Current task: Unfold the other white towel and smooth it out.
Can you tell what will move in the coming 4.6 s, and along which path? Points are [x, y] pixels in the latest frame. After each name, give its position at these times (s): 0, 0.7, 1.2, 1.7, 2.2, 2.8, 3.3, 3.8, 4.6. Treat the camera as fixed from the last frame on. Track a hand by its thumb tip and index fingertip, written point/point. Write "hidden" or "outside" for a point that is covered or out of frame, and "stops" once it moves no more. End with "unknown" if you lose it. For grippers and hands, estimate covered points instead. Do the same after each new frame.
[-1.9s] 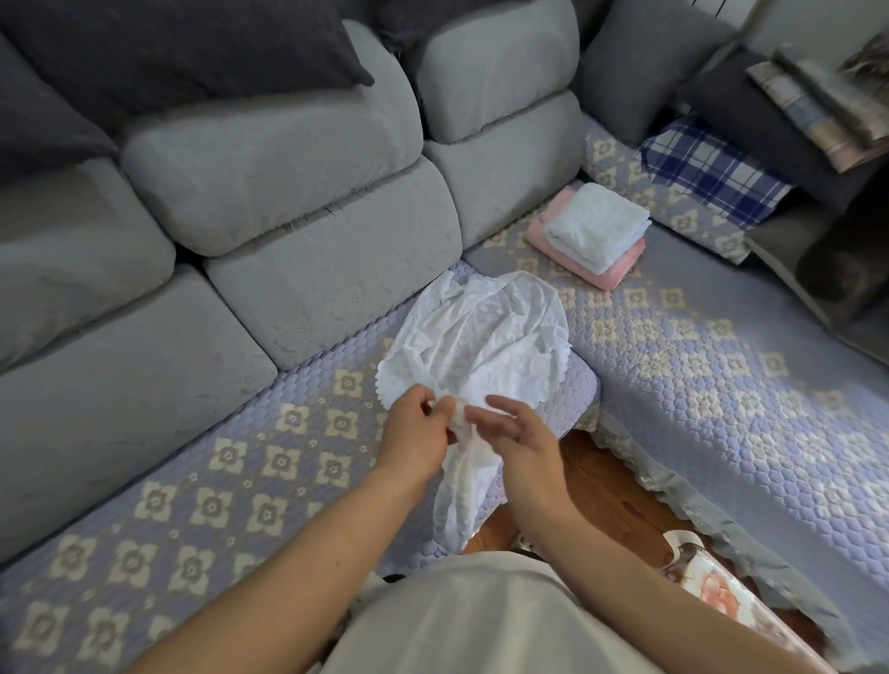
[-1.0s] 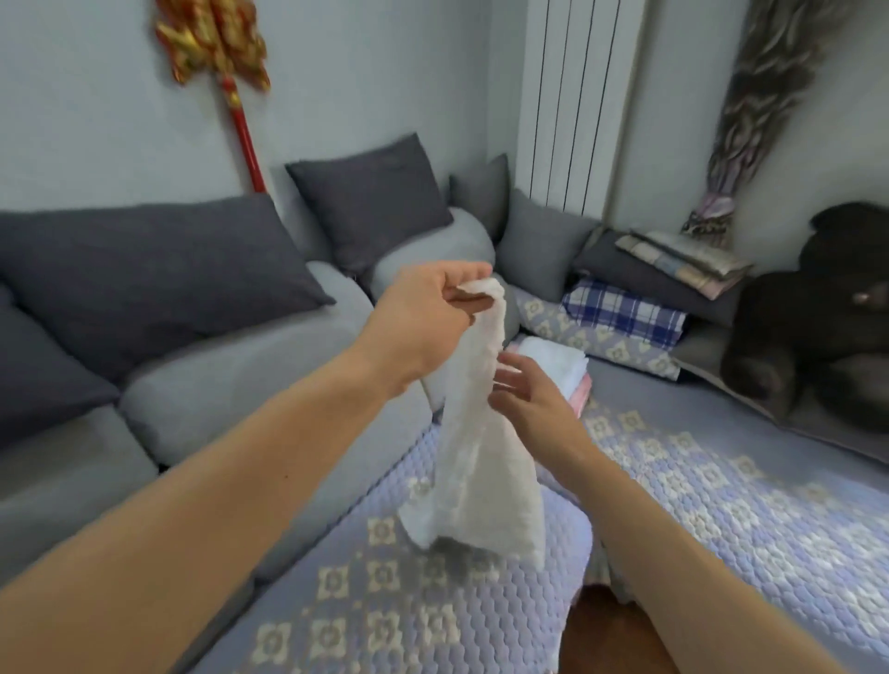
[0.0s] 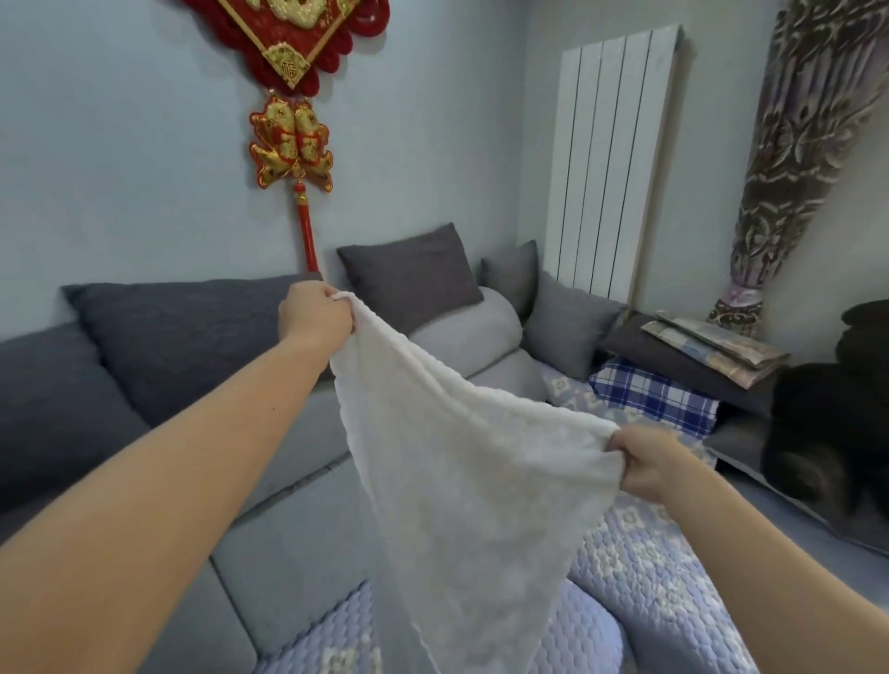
white embossed towel with scalloped edge: [469, 500] [426, 539] [427, 546] [417, 583] outside outside outside outside [434, 642]
left hand: [337, 309]/[354, 311] [275, 349]/[287, 348] [279, 383]/[290, 382] [268, 442]/[274, 444] outside outside outside outside [405, 514]/[419, 490]
right hand: [604, 457]/[586, 443] [577, 470]/[562, 460] [559, 458]/[554, 458] [596, 512]/[575, 500] outside/[644, 663] outside outside outside [402, 568]/[423, 514]

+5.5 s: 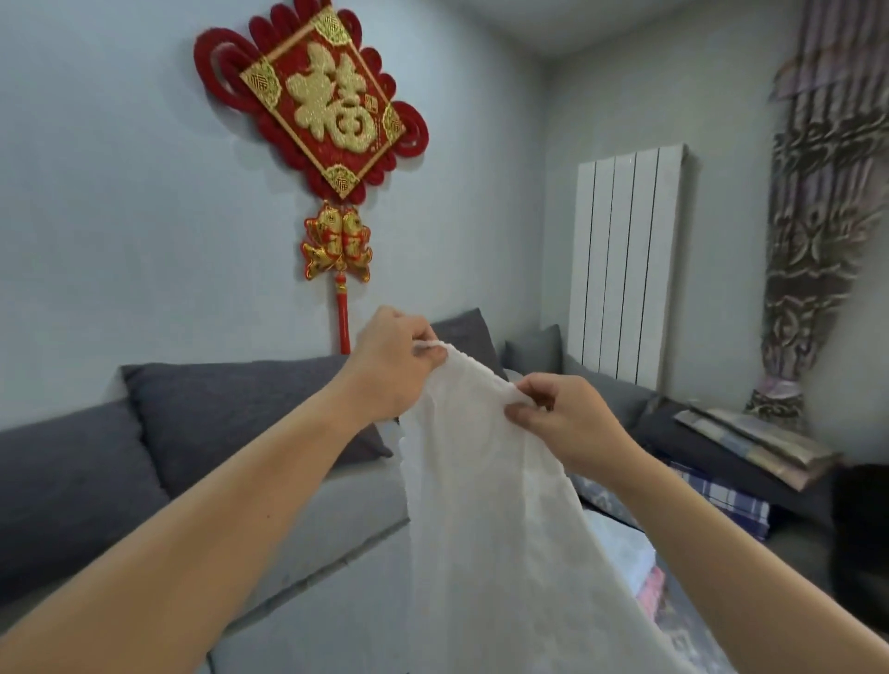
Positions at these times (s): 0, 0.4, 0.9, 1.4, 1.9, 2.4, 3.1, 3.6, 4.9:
white embossed towel with scalloped edge: [493, 535] [474, 565] [460, 555] [450, 565] [457, 554] [466, 559] [477, 548] [470, 626] [455, 653]
left hand: [441, 343]/[438, 354] [440, 363]/[443, 378] [461, 362]/[467, 374] [447, 364]/[439, 374] [447, 365]/[441, 373] [421, 378]/[433, 381] [407, 344]/[415, 353] [515, 503]/[520, 430] [418, 501]/[412, 503]
right hand: [507, 408]/[502, 409] [508, 449]/[512, 462] [467, 456]/[492, 416] [503, 433]/[473, 437] [486, 428]/[499, 441] [500, 441]/[499, 437] [530, 446]/[542, 450] [467, 466]/[490, 469] [519, 554]/[535, 548]

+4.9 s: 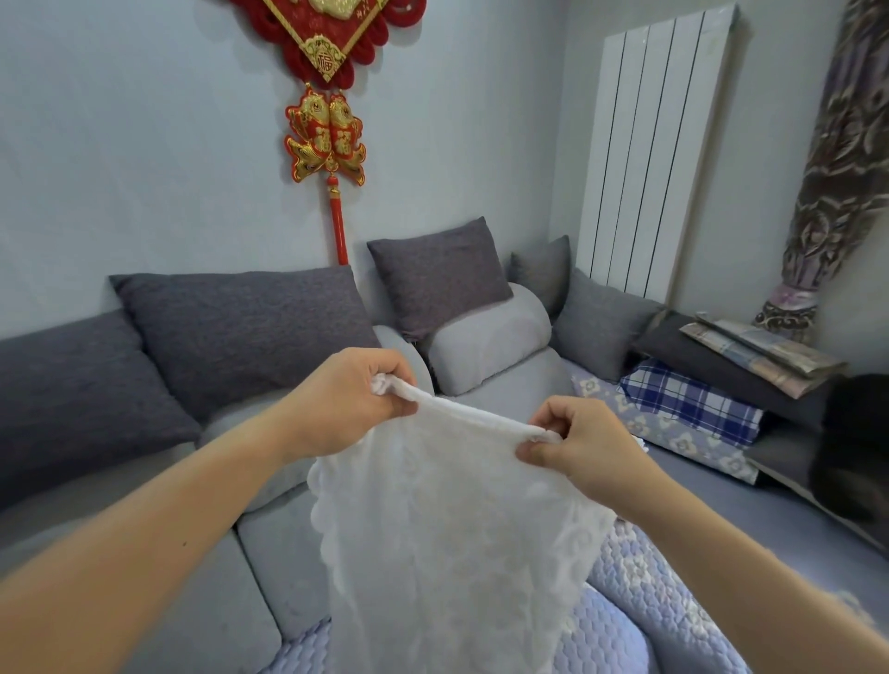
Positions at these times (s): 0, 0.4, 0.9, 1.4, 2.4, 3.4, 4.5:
white embossed towel with scalloped edge: [451, 535] [454, 547] [451, 490] [562, 322] [558, 342] outside outside
left hand: [414, 400]/[408, 402] [409, 394]/[386, 417] [381, 322]/[380, 335] [455, 160]/[462, 185] [409, 235]/[414, 258] outside outside
right hand: [516, 450]/[533, 445] [532, 442]/[538, 454] [638, 339]/[652, 368] [694, 163]/[675, 168] [687, 292]/[661, 301] outside outside

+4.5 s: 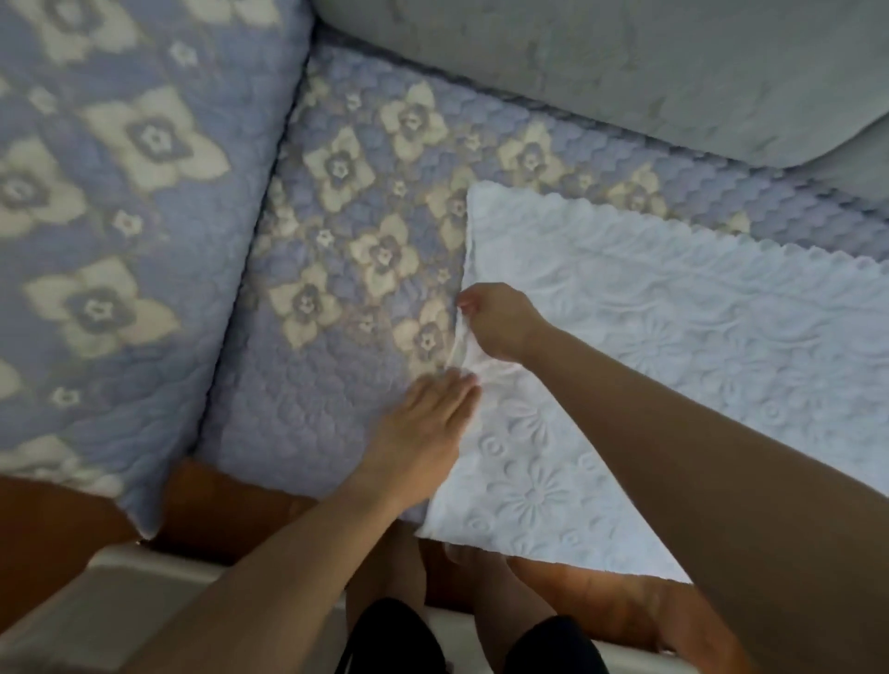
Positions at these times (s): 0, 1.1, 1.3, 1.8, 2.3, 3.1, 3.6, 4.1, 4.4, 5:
white embossed towel with scalloped edge: [667, 361] [671, 414] [670, 413] [678, 408] [670, 405] [643, 410] [647, 354] [669, 375] [671, 377] [739, 421]
left hand: [456, 431]/[475, 390] [454, 389]/[454, 396] [452, 390]/[456, 385] [463, 357]/[456, 362] [450, 356]/[442, 354] [452, 472]/[438, 488] [440, 509]/[437, 487] [438, 492]/[426, 508] [441, 511]/[429, 511] [530, 466]/[523, 479]
right hand: [475, 307]/[461, 301] [481, 294]/[473, 296] [470, 284]/[463, 284] [487, 245]/[480, 255] [492, 210]/[480, 200] [495, 206]/[495, 185] [479, 292]/[473, 278] [449, 387]/[461, 383] [446, 406]/[452, 377] [635, 414]/[614, 380]

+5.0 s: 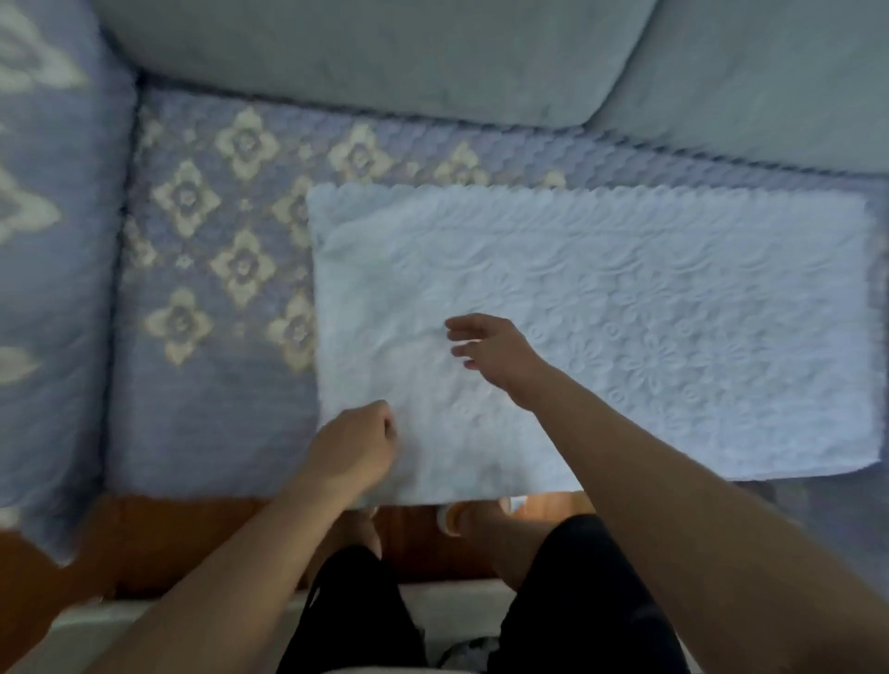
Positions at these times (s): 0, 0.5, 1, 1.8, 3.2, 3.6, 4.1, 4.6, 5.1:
white embossed towel with scalloped edge: [597, 338] [597, 338] [537, 344] [521, 340] [590, 331] [581, 330] [588, 340] [597, 335] [649, 331]
left hand: [391, 419]/[390, 431] [517, 301]/[499, 278] [375, 230]/[358, 224] [408, 236]/[395, 202] [520, 197]/[527, 199] [536, 199]/[540, 185] [655, 254]/[643, 227] [682, 262]/[678, 222] [756, 256]/[749, 239]
right hand: [467, 354]/[447, 331] [627, 304]/[622, 273] [510, 278]/[495, 252] [496, 272]/[497, 255] [662, 201]/[668, 196] [656, 189]/[662, 188] [798, 194]/[793, 196] [836, 206]/[841, 199] [888, 235]/[887, 233]

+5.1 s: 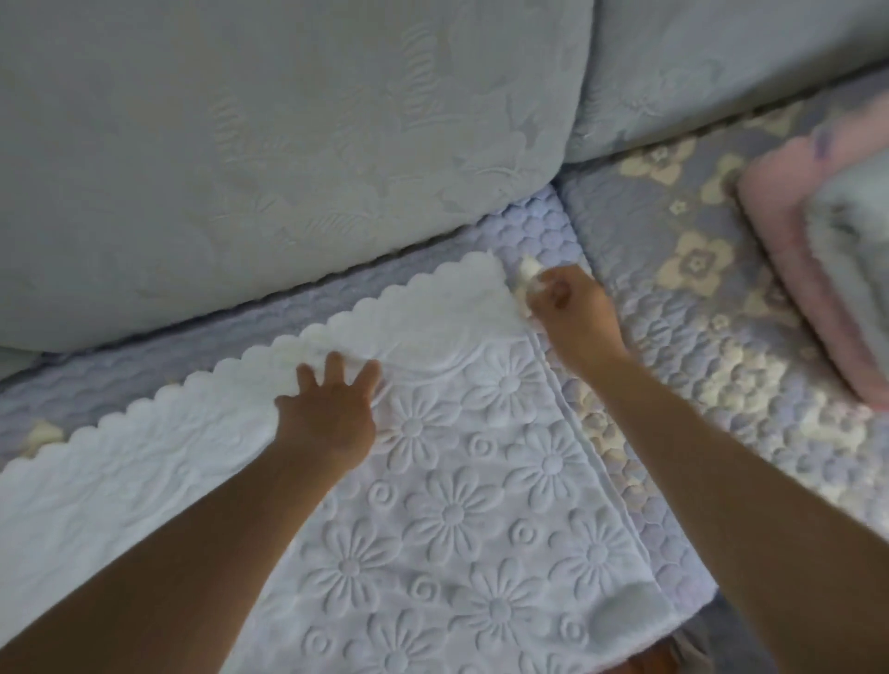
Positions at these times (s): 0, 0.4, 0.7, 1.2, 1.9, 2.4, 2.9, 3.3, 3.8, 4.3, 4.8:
white embossed towel with scalloped edge: [347, 507] [440, 507] [445, 508] [425, 507] outside outside outside outside outside outside outside
left hand: [365, 403]/[369, 369] [534, 353]/[533, 354] [521, 348]/[533, 350] [501, 316]/[548, 325] [202, 380]/[223, 364] outside outside outside outside outside unknown
right hand: [531, 296]/[539, 288] [589, 491]/[600, 479] [599, 494]/[611, 506] [622, 533]/[645, 518] outside outside outside outside outside outside outside

